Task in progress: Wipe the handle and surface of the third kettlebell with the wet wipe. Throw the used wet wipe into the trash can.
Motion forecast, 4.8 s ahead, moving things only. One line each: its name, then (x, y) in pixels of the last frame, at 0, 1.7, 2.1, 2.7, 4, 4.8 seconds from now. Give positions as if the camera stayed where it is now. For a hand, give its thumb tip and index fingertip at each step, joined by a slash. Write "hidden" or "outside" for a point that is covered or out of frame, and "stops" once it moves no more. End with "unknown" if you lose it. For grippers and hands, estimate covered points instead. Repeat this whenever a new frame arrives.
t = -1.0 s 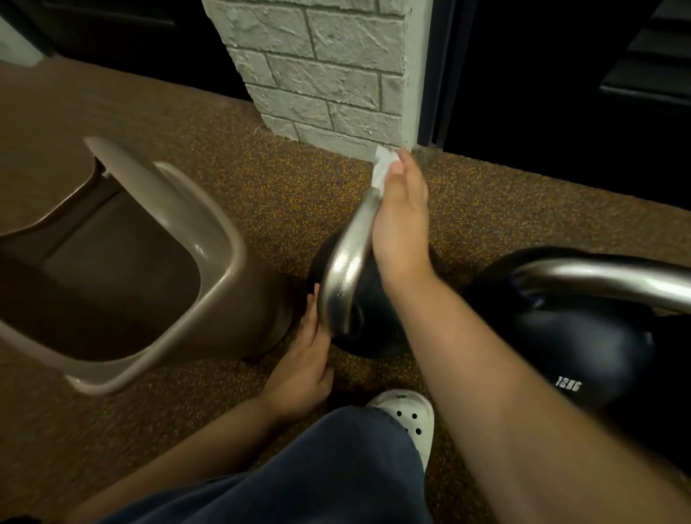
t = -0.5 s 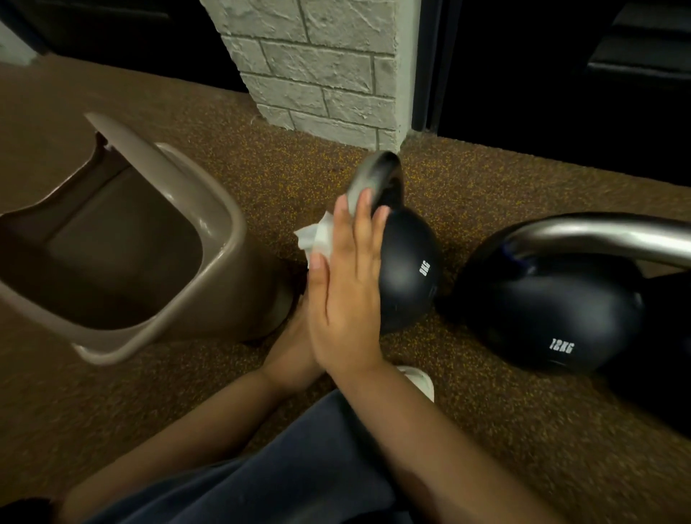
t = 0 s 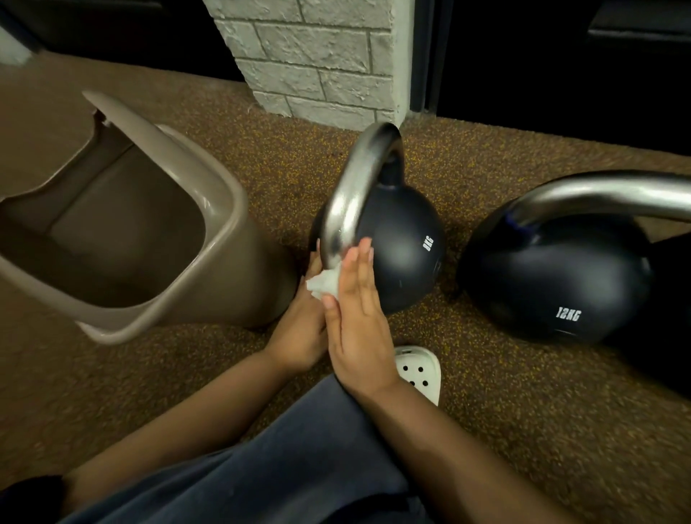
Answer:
white wet wipe: (325, 284) hidden hidden (358, 136) outside hidden
left hand: (360, 293)/(361, 261) (330, 219)/(330, 203) unknown

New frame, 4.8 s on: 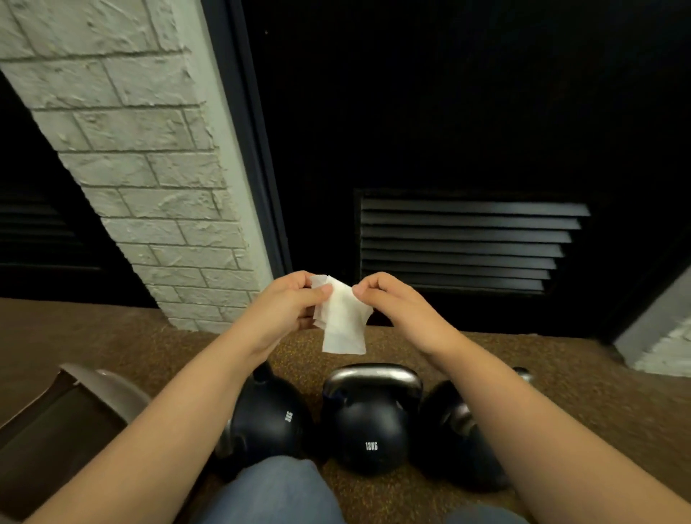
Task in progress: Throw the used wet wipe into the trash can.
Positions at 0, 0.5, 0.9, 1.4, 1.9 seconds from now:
white wet wipe: (342, 313) (388, 286) (377, 283) (147, 329) (44, 428)
left hand: (332, 288)/(337, 288) (394, 280)/(380, 256) (366, 272)/(357, 259) (131, 326)/(126, 315) (40, 418)/(23, 409)
right hand: (347, 291)/(348, 298) (398, 289)/(401, 270) (393, 289)/(404, 272) (349, 325)/(357, 302) (361, 325)/(364, 312)

